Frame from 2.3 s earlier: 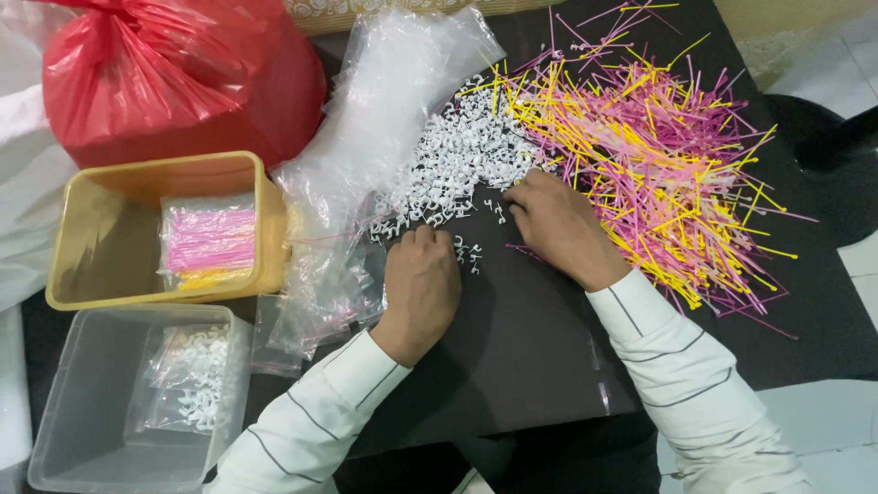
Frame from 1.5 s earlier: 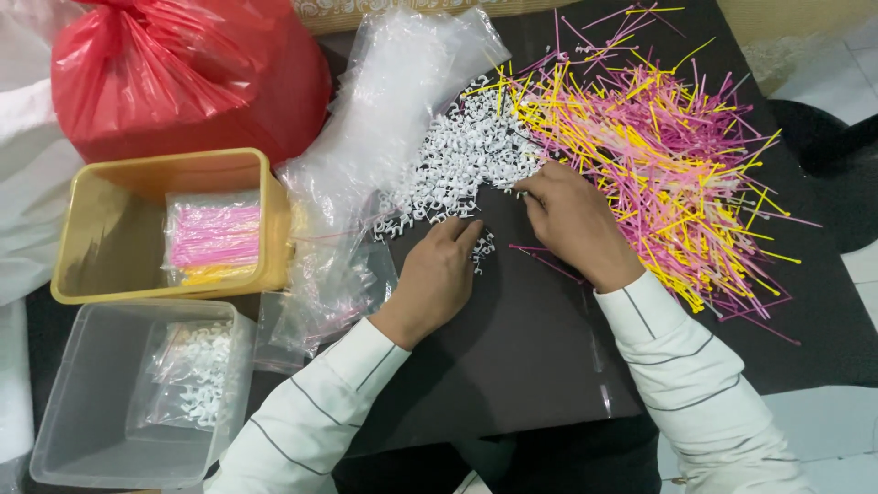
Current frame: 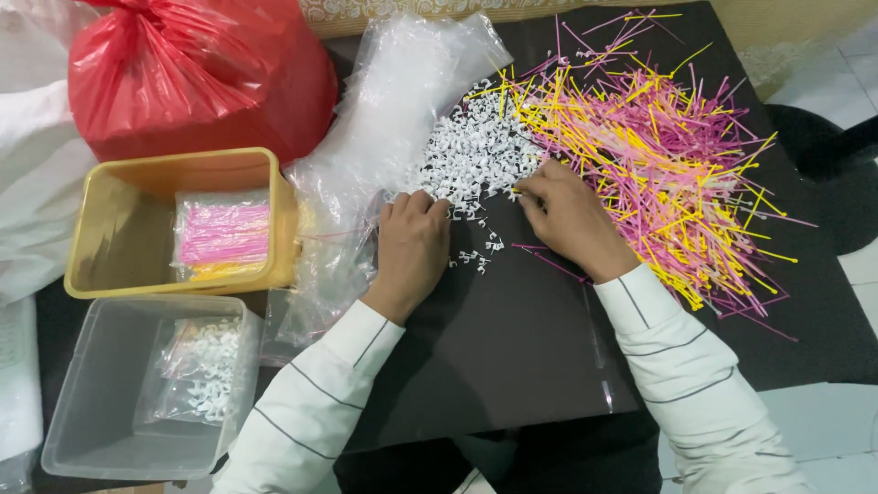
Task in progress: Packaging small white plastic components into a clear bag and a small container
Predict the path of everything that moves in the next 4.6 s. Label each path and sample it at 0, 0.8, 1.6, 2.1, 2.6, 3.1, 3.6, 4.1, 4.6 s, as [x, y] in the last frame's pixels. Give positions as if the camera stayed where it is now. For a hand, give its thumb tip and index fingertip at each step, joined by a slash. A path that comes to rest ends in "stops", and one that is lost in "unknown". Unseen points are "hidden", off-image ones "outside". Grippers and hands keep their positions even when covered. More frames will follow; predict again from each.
left hand: [443, 222]/[444, 213] [469, 232]/[474, 220] [469, 235]/[476, 222] [470, 237]/[478, 225] [473, 240]/[479, 228] stops
right hand: [523, 203]/[516, 190] [533, 212]/[527, 203] [536, 210]/[523, 203] [565, 201]/[549, 196] [558, 203]/[538, 199] [579, 200]/[558, 196] [570, 202]/[562, 194] [563, 201]/[554, 188] [559, 195]/[541, 177]

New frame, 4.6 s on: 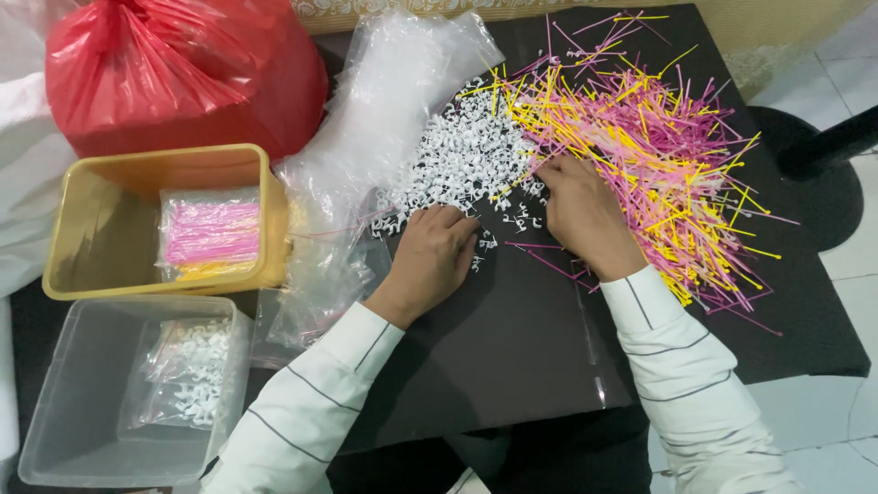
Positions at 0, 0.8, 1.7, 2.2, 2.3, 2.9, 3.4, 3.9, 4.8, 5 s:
left hand: [471, 240]/[477, 229] [473, 241]/[478, 230] [475, 241]/[479, 228] [478, 237]/[490, 225] [480, 237]/[493, 225] [471, 234]/[491, 218] [458, 234]/[471, 218] [447, 249]/[453, 237] [458, 239]/[463, 228] [459, 235]/[458, 235]
right hand: [553, 193]/[534, 174] [540, 199]/[519, 175] [539, 180]/[530, 171] [536, 204]/[511, 186] [537, 206]/[515, 189] [541, 237]/[538, 222] [546, 200]/[538, 183] [516, 235]/[490, 211] [502, 230]/[485, 217] [487, 231]/[480, 224]

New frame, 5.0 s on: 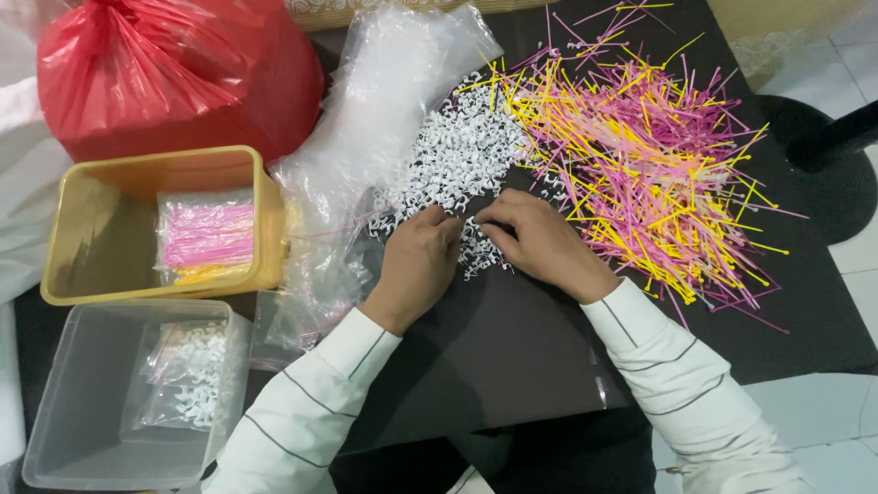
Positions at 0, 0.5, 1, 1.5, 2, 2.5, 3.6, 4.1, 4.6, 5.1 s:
left hand: [455, 235]/[455, 235] [448, 233]/[445, 239] [448, 227]/[444, 233] [432, 218]/[437, 216] [451, 261]/[462, 241] [448, 274]/[457, 240] [445, 221]/[447, 224] [438, 250]/[443, 242] [444, 249]/[461, 230] [446, 252]/[458, 237]
right hand: [484, 231]/[477, 223] [503, 227]/[482, 218] [509, 226]/[475, 211] [500, 234]/[464, 215] [519, 257]/[505, 231] [499, 260]/[496, 244] [499, 209]/[487, 187] [489, 243]/[471, 230] [517, 223]/[500, 211] [509, 234]/[493, 224]

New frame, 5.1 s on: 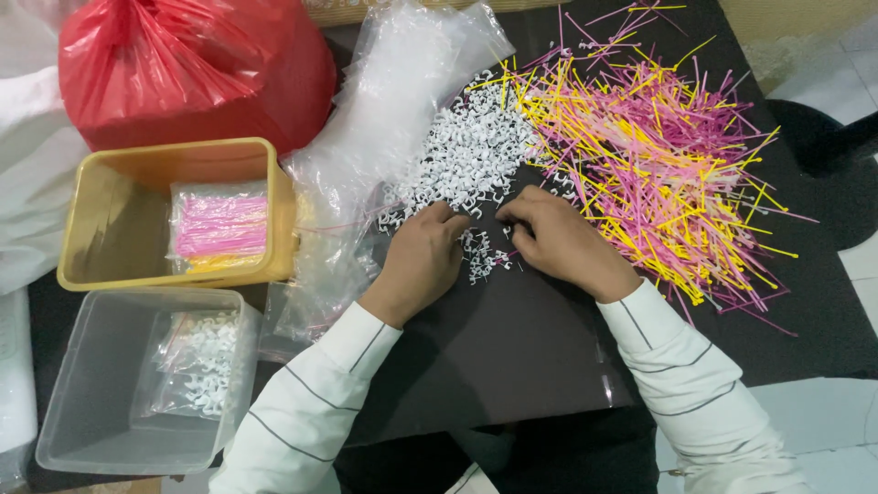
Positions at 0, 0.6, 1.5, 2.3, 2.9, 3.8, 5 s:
left hand: [454, 247]/[466, 232] [482, 288]/[478, 238] [471, 271]/[475, 227] [477, 290]/[475, 238] [484, 291]/[470, 239] [471, 261]/[474, 234] [467, 257]/[469, 233]
right hand: [517, 231]/[501, 220] [509, 268]/[497, 245] [539, 237]/[533, 217] [504, 268]/[487, 237] [541, 223]/[532, 205] [559, 199]/[548, 193] [523, 202]/[514, 195]

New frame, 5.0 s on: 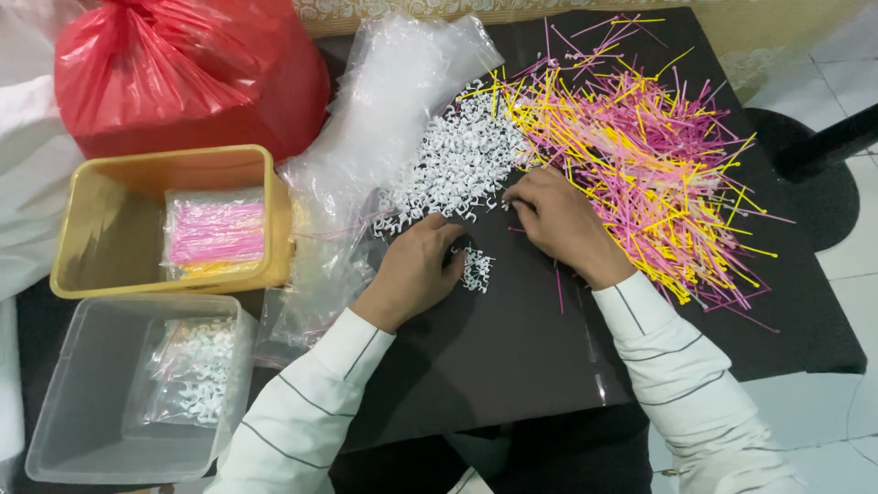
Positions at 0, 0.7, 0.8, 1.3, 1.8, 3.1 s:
left hand: [461, 259]/[462, 237] [459, 258]/[462, 236] [460, 259]/[461, 236] [445, 263]/[454, 245] [457, 284]/[457, 257] [482, 289]/[481, 252]
right hand: [514, 206]/[505, 199] [516, 201]/[503, 194] [521, 200]/[509, 190] [521, 225]/[510, 204] [497, 268]/[481, 242] [501, 245]/[497, 242]

